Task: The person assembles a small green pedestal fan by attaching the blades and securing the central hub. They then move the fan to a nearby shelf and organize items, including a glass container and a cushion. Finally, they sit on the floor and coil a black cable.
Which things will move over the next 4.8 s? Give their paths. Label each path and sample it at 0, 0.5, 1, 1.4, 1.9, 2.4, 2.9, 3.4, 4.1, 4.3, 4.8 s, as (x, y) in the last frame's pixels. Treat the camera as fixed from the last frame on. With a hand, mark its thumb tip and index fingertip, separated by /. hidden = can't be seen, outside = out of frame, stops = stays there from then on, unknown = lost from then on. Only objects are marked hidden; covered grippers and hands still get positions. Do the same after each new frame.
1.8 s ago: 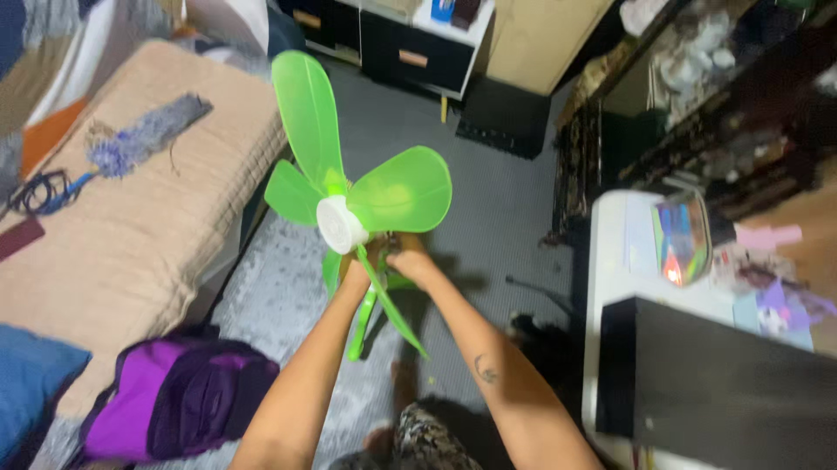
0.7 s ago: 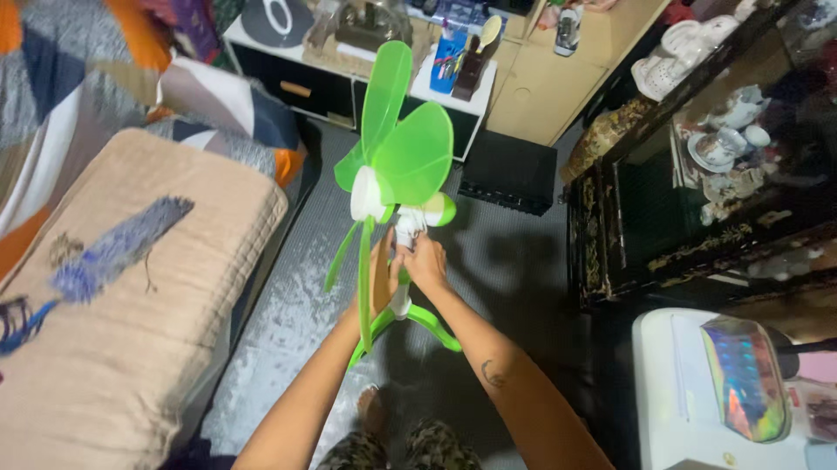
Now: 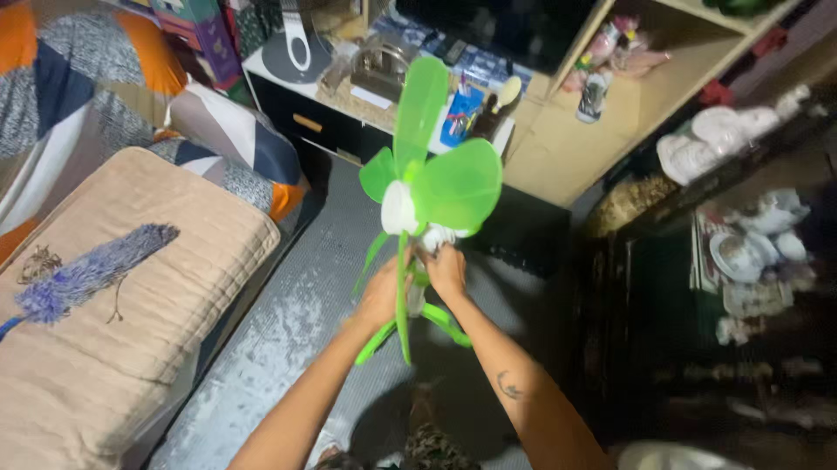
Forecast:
small green pedestal fan: (416, 215) (436, 203) (446, 235) (455, 224) (448, 217) (459, 195) (501, 195) stops
left hand: (408, 272)/(409, 239) (411, 251)/(418, 240) (414, 224)/(413, 199) (454, 221)/(454, 192) (451, 215)/(451, 184) (440, 202)/(436, 168) (386, 180)/(374, 142) (329, 151)/(317, 116) (313, 58)/(307, 30) (294, 48)/(288, 24) (255, 47)/(247, 28)
right hand: (420, 245)/(435, 250) (443, 219)/(457, 208) (458, 225)/(455, 223) (459, 232)/(465, 223) (451, 230)/(455, 216) (557, 188)/(566, 174) (471, 132)/(477, 117) (375, 114)/(378, 98) (322, 41)/(319, 30) (307, 24)/(305, 16) (294, 42)/(293, 36)

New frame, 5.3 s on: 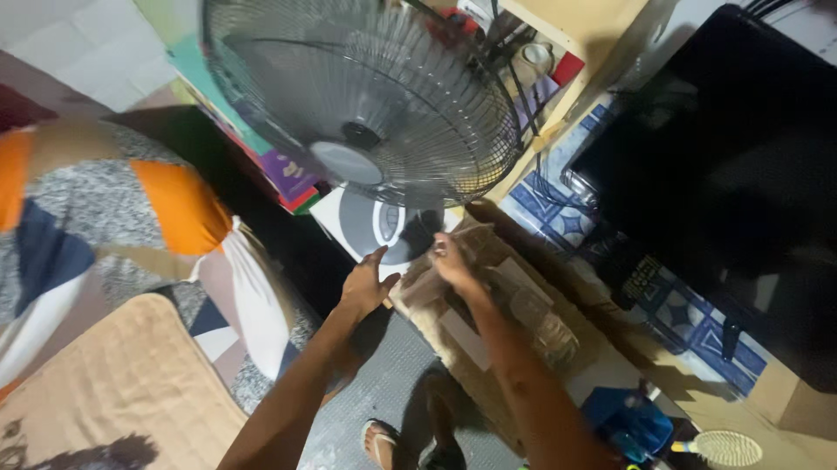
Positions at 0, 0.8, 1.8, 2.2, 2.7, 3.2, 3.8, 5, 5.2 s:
pink item in clear plastic packet: (432, 272) (432, 272) (421, 258) (425, 262) (424, 269) (427, 253) stops
left hand: (397, 277)/(384, 246) (392, 271)/(394, 257) (460, 253)/(467, 236) (480, 271)/(492, 255) (486, 276)/(499, 260) (485, 265)/(494, 253) (496, 251)/(507, 238) (500, 265)/(519, 260) (501, 267)/(514, 264)
right hand: (430, 252)/(434, 234) (483, 245)/(492, 234) (509, 250)/(511, 247) (525, 279)/(528, 278) (531, 269)/(536, 269) (529, 262)/(532, 264) (527, 265)/(526, 249) (534, 280)/(525, 273) (539, 274)/(536, 269)

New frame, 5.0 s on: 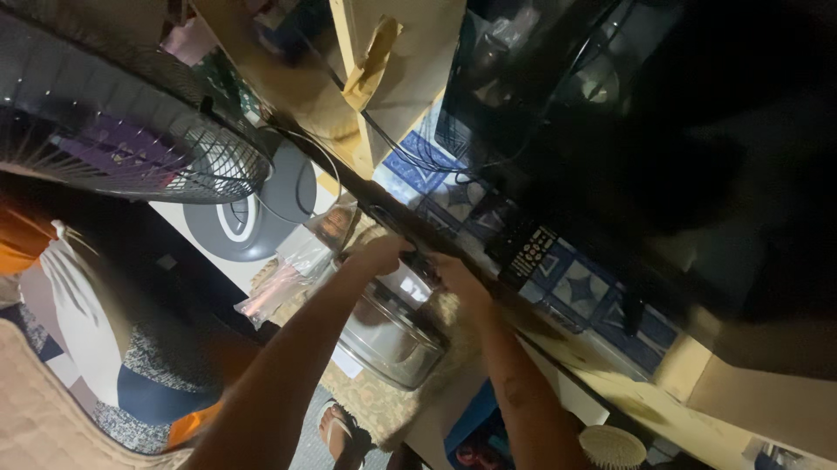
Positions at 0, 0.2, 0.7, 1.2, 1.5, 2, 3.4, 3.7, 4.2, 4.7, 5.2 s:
clear domed glass case: (390, 337) (390, 337) (390, 337) (390, 337) (390, 337) (390, 337) (332, 410) (305, 440) (268, 384) (261, 394) (71, 350)
left hand: (391, 258)/(413, 247) (393, 260)/(408, 252) (388, 258)/(409, 255) (404, 260)/(417, 252) (411, 285)/(423, 268) (365, 402)/(382, 317) (307, 426)/(332, 365) (275, 451)/(299, 378) (245, 421)/(211, 337) (242, 414)/(209, 331) (103, 345)/outside
right hand: (433, 266)/(423, 260) (435, 259)/(433, 253) (424, 264)/(425, 262) (417, 271)/(426, 255) (416, 284)/(421, 266) (426, 312)/(438, 287) (343, 441)/(364, 377) outside/(349, 404) (316, 436)/(329, 343) (325, 439)/(340, 334) (190, 348)/(197, 240)

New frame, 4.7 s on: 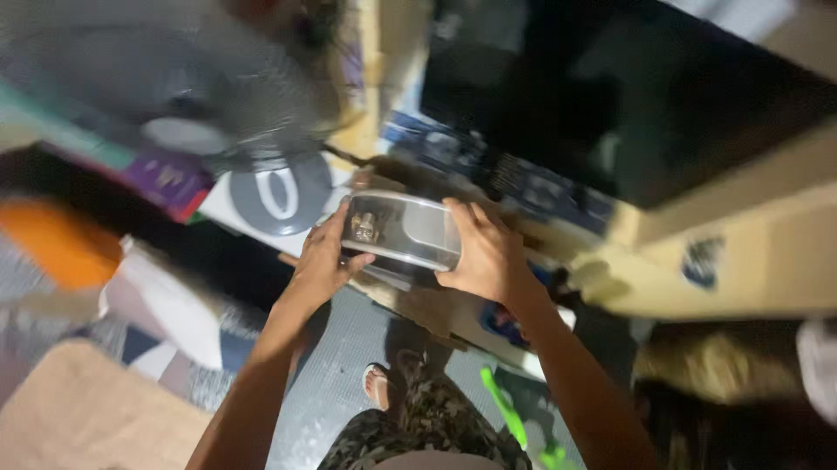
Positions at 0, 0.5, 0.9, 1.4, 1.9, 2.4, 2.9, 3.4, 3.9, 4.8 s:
clear domed glass case: (400, 235) (317, 182) (197, 161) (166, 144) (176, 118) (163, 120) (146, 132) (108, 179) stops
white paper sheets: (452, 52) (452, 52) (452, 52) (452, 52) (452, 52) (452, 52) (452, 52) (452, 52) (412, 122) (409, 134)
pink item in clear plastic packet: (387, 15) (387, 15) (387, 15) (387, 15) (387, 15) (387, 15) (387, 15) (387, 15) (345, 78) (346, 77)
left hand: (371, 259)/(341, 198) (273, 203)/(201, 165) (161, 144)/(81, 139) (132, 133)/(90, 112) (136, 136)/(101, 117) (140, 136)/(110, 117) (163, 151)/(139, 126) (256, 130)/(241, 98) (323, 119)/(312, 89) (323, 102)/(314, 86)
right hand: (440, 274)/(450, 199) (338, 205)/(333, 119) (190, 153)/(180, 91) (155, 140)/(163, 93) (171, 126)/(183, 93) (166, 142)/(170, 92) (167, 135)/(156, 98) (301, 110)/(310, 89) (380, 117)/(409, 115) (388, 109)/(408, 112)

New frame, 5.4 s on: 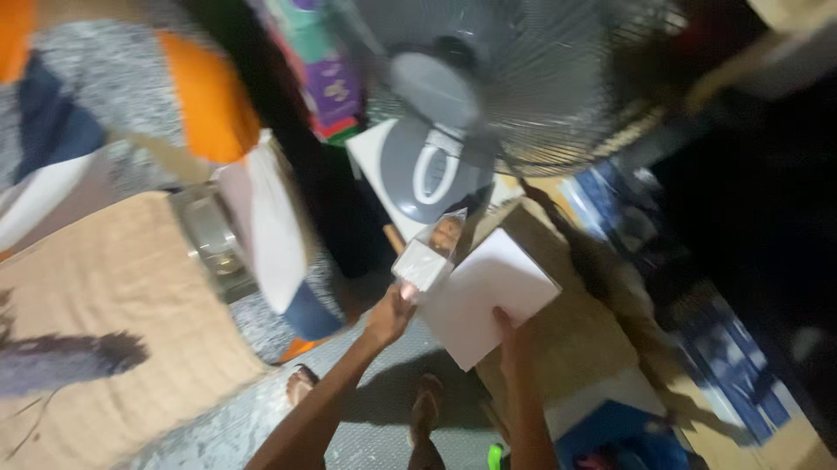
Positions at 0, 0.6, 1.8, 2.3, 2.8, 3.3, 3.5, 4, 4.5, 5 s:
clear domed glass case: (216, 243) (216, 243) (216, 243) (216, 243) (216, 243) (226, 199) (221, 196) (229, 207) (231, 213) (211, 263)
white paper sheets: (490, 298) (310, 257) (307, 191) (285, 181) (295, 186) (281, 196) (275, 198) (272, 205) (260, 191) (252, 217)
pink item in clear plastic packet: (426, 258) (234, 259) (192, 225) (193, 217) (194, 217) (180, 230) stops
left hand: (414, 305)/(402, 290) (258, 305)/(241, 295) (218, 245)/(203, 254) (224, 229)/(202, 245) (213, 228)/(213, 224) (216, 212)/(209, 195) (237, 223)/(236, 198) (237, 237)/(239, 216) (250, 242)/(253, 212) (366, 260)/(369, 230)
right hand: (493, 309)/(501, 300) (298, 245)/(308, 238) (285, 172)/(284, 159) (270, 178)/(269, 163) (283, 187)/(284, 167) (280, 204)/(286, 191) (285, 209)/(286, 203) (286, 222)/(287, 219) (272, 219)/(277, 199) (397, 257)/(406, 244)

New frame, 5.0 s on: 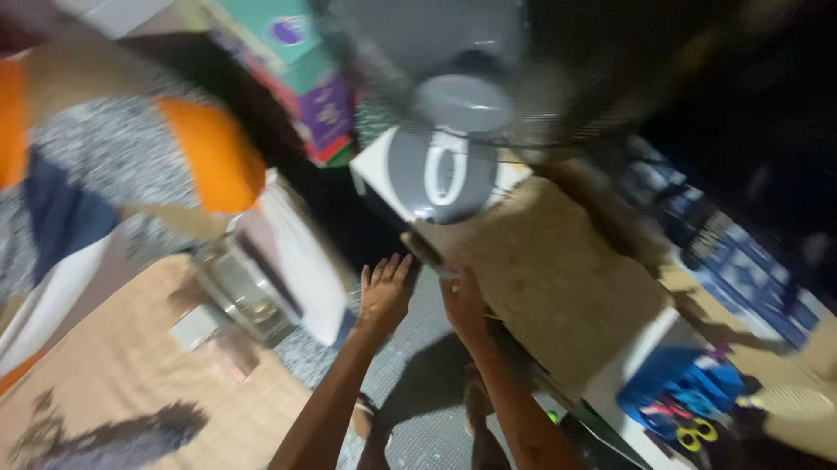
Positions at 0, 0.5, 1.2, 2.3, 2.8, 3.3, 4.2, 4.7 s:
floral cloth-covered flat item with black cord: (556, 281) (556, 281) (554, 321) (536, 310) (458, 372) outside outside outside
left hand: (408, 289)/(406, 256) (510, 338)/(507, 308) (508, 324)/(485, 320) (494, 303)/(483, 299) (404, 365)/(369, 353) outside outside outside
right hand: (441, 279)/(448, 263) (583, 343)/(590, 336) (609, 281)/(611, 284) (582, 278)/(593, 275) (507, 321)/(512, 317) (392, 394)/(400, 375) outside outside

